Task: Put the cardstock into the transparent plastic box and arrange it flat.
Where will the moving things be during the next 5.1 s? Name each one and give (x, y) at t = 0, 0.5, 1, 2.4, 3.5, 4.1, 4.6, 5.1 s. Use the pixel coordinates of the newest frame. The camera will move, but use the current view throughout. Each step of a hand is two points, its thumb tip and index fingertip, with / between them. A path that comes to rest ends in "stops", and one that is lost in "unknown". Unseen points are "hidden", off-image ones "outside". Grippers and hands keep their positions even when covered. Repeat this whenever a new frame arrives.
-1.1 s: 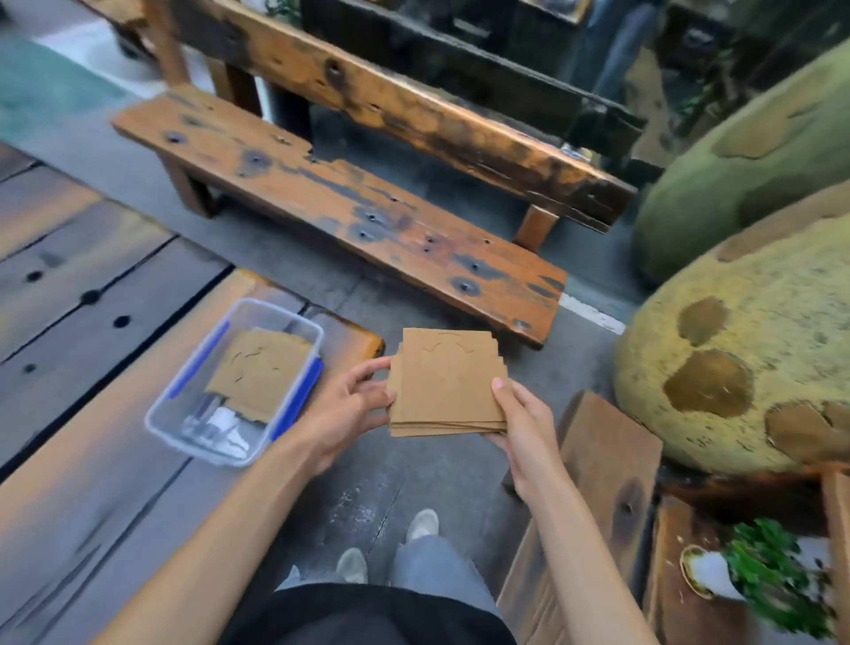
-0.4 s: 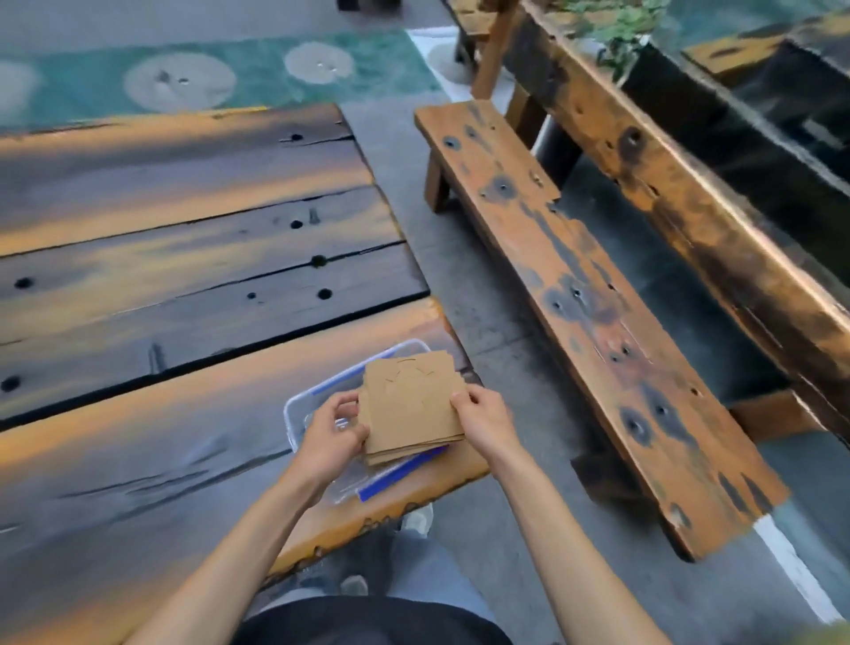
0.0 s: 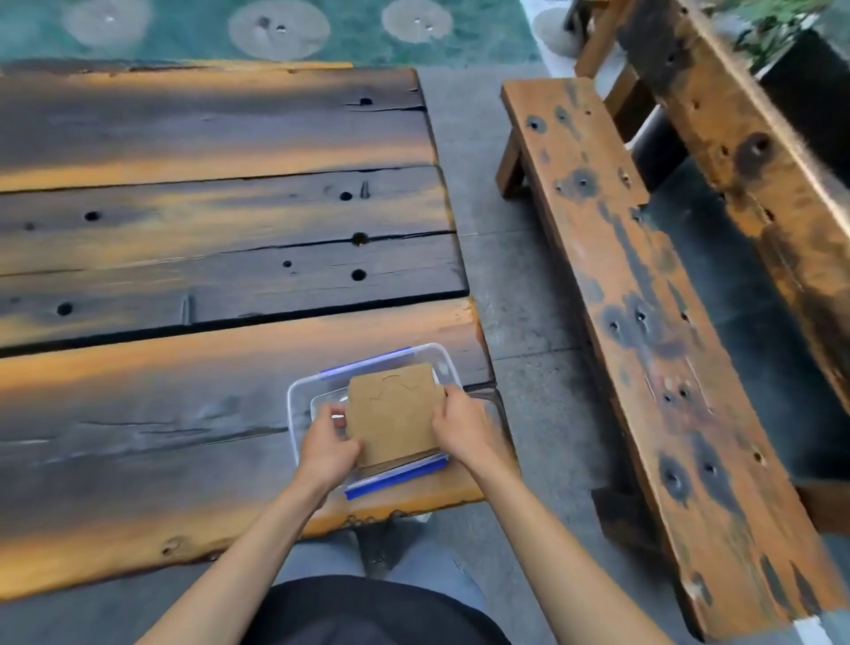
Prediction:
stack of brown cardstock: (394, 416) (389, 417) (386, 421) (410, 421) (409, 431) stops
left hand: (353, 446)/(351, 421) (359, 406)/(343, 396) (361, 376)/(369, 391) (413, 440)/(374, 445) (407, 435)/(375, 402) (407, 426)/(382, 415) (412, 442)/(378, 423) (414, 440)/(382, 421)
right hand: (440, 406)/(441, 404) (419, 392)/(428, 374) (367, 423)/(384, 376) (410, 443)/(406, 393) (421, 452)/(413, 403) (420, 454)/(420, 409) (420, 455)/(419, 407) (419, 457)/(409, 401)

